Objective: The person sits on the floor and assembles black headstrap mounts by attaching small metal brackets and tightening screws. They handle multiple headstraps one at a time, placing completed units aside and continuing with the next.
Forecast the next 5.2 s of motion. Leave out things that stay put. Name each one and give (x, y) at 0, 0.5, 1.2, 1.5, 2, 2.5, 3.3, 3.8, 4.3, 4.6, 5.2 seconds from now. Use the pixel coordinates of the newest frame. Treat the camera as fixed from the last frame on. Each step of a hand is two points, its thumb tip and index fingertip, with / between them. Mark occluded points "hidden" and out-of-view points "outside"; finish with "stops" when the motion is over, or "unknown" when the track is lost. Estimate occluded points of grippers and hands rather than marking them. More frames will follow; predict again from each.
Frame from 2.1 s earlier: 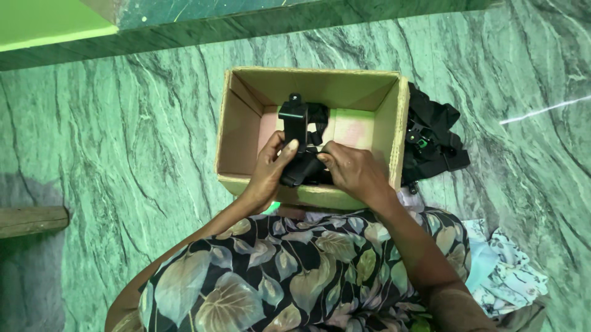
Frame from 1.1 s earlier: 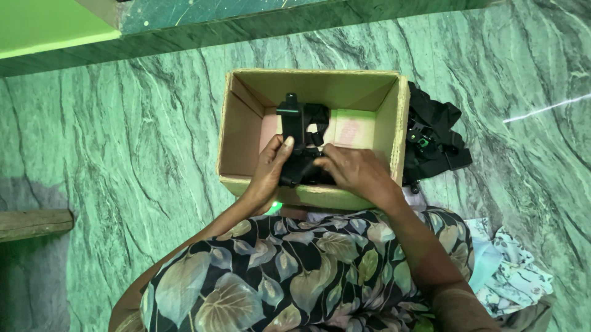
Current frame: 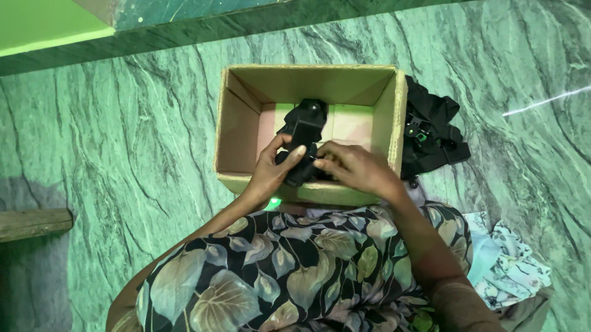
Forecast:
black headstrap with phone clamp: (301, 152) (296, 148) (298, 150) (311, 166) (311, 164) (314, 157) (317, 167) stops
left hand: (302, 151)/(300, 148) (293, 141)/(298, 146) (296, 148)/(298, 149) (310, 160)/(307, 162) (315, 184)/(302, 157) (308, 174)/(305, 148) (315, 175)/(311, 175) (315, 175)/(312, 171) stops
right hand: (318, 164)/(322, 154) (312, 168)/(312, 152) (316, 158)/(319, 151) (341, 136)/(337, 130) (335, 152)/(341, 141) (347, 141)/(351, 137) (363, 146)/(361, 137) (365, 133)/(361, 117) (353, 140)/(348, 134) (377, 122)/(373, 120) (353, 144)/(348, 134)

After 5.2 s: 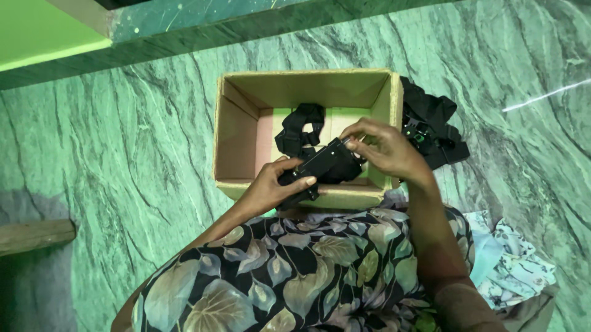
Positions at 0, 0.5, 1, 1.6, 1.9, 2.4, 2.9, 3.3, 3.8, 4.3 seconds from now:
left hand: (312, 182)/(308, 171) (295, 162)/(302, 168) (292, 158)/(301, 167) (311, 177)/(294, 170) (302, 166)/(294, 165) stops
right hand: (349, 148)/(344, 138) (355, 135)/(348, 130) (345, 143)/(338, 141) (341, 144)/(337, 142) (360, 135)/(357, 123) (353, 142)/(345, 135) (343, 148)/(340, 142) (350, 147)/(342, 138) (354, 140)/(350, 129) (345, 146)/(342, 136)

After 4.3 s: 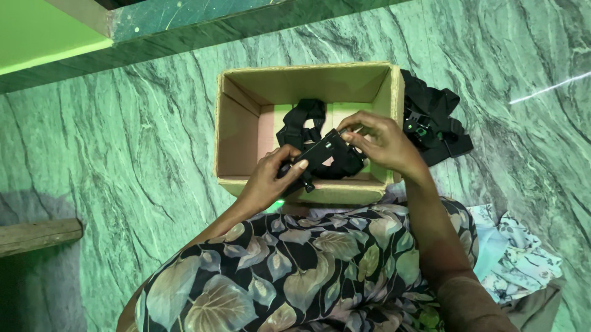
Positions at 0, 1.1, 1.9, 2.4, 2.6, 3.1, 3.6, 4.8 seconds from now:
left hand: (306, 163)/(297, 160) (305, 163)/(296, 158) (304, 167)/(297, 160) (305, 167)/(296, 158) (305, 168)/(297, 158) (296, 159)/(299, 151) stops
right hand: (348, 138)/(345, 129) (351, 137)/(346, 128) (347, 139)/(344, 131) (363, 123)/(355, 118) (351, 135)/(348, 130) (355, 139)/(349, 132) (355, 139)/(349, 126) (357, 135)/(353, 118)

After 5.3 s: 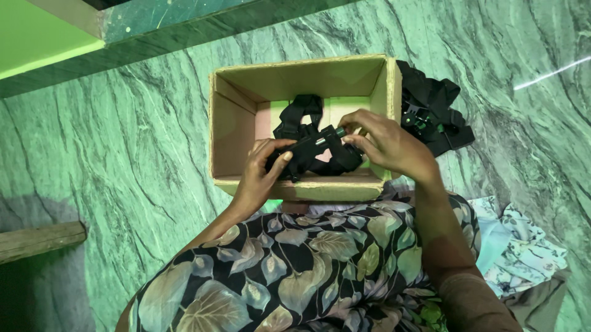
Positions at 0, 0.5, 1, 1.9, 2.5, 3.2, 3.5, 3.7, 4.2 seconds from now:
right hand: (346, 142)/(346, 127) (349, 132)/(347, 130) (344, 143)/(347, 130) (345, 144)/(342, 129) (345, 143)/(342, 123) (341, 147)/(337, 131) (343, 153)/(338, 126) (345, 150)/(349, 145) (344, 151)/(336, 130)

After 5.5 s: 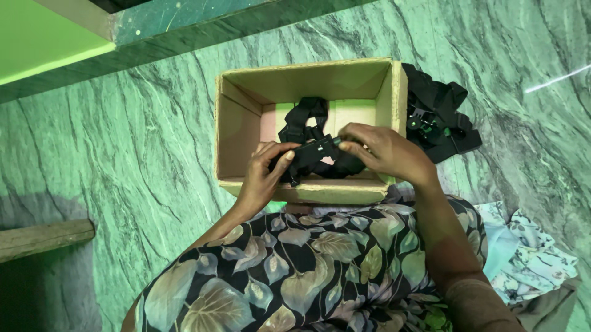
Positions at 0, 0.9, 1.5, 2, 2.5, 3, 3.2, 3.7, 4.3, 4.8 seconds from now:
black headstrap with phone clamp: (306, 157) (291, 163) (299, 160) stops
right hand: (344, 149)/(344, 137) (343, 148)/(343, 130) (345, 140)/(356, 141) (344, 152)/(342, 133) (343, 144)/(347, 142) (341, 155)/(341, 138) (345, 149)/(342, 133) (346, 149)/(352, 147) (344, 155)/(345, 143) (341, 155)/(340, 140)

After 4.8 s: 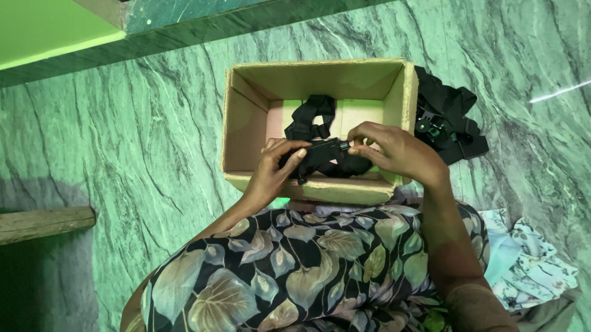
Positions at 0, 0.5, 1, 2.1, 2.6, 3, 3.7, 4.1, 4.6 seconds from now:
black headstrap with phone clamp: (315, 157) (314, 155) (314, 153) (494, 65) (432, 71) stops
black headstrap with screw mount: (353, 164) (353, 164) (353, 164) (353, 164) (353, 164) (356, 168) (330, 133) (315, 166) (332, 148)
left hand: (305, 153)/(308, 146) (304, 152)/(308, 146) (301, 150)/(305, 142) (309, 165)/(314, 159) (327, 160)/(323, 150) (350, 161)/(350, 145) (328, 123)/(328, 133) (303, 158)/(307, 164) (307, 165)/(327, 157)
right hand: (351, 154)/(350, 140) (354, 149)/(357, 146) (341, 139)/(341, 132) (580, 75)/(574, 63) (458, 86)/(459, 105) (436, 81)/(432, 98) (435, 82)/(429, 97) (323, 184)/(313, 143) (345, 144)/(341, 126)

